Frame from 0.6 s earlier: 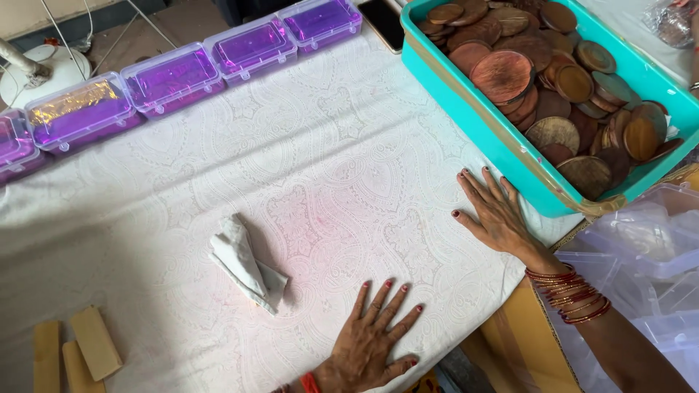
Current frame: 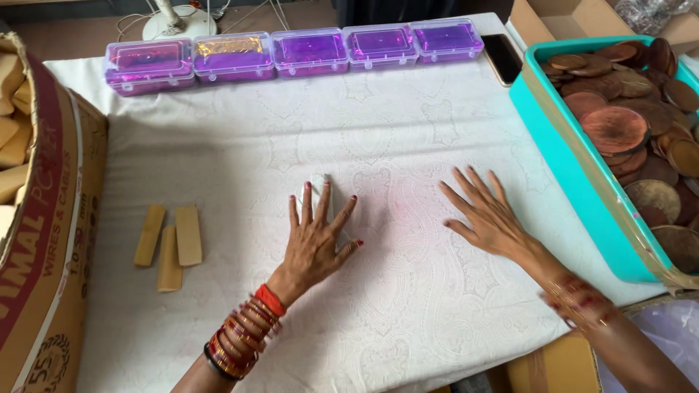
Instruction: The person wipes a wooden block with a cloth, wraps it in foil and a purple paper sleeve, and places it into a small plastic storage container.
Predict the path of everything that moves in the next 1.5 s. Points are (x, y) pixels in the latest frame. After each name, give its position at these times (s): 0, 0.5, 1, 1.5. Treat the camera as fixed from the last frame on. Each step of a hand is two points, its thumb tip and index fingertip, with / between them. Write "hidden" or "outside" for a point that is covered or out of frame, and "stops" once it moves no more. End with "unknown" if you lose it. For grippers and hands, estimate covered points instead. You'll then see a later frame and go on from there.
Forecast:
crumpled white cloth: (320, 203) (305, 231) (256, 158) (261, 180)
left hand: (367, 252)/(360, 208) (302, 267)/(311, 248) (254, 186)/(267, 170) (244, 342)/(221, 293)
right hand: (445, 223)/(443, 182) (347, 236)/(326, 211) outside/(378, 392) (323, 200)/(310, 161)

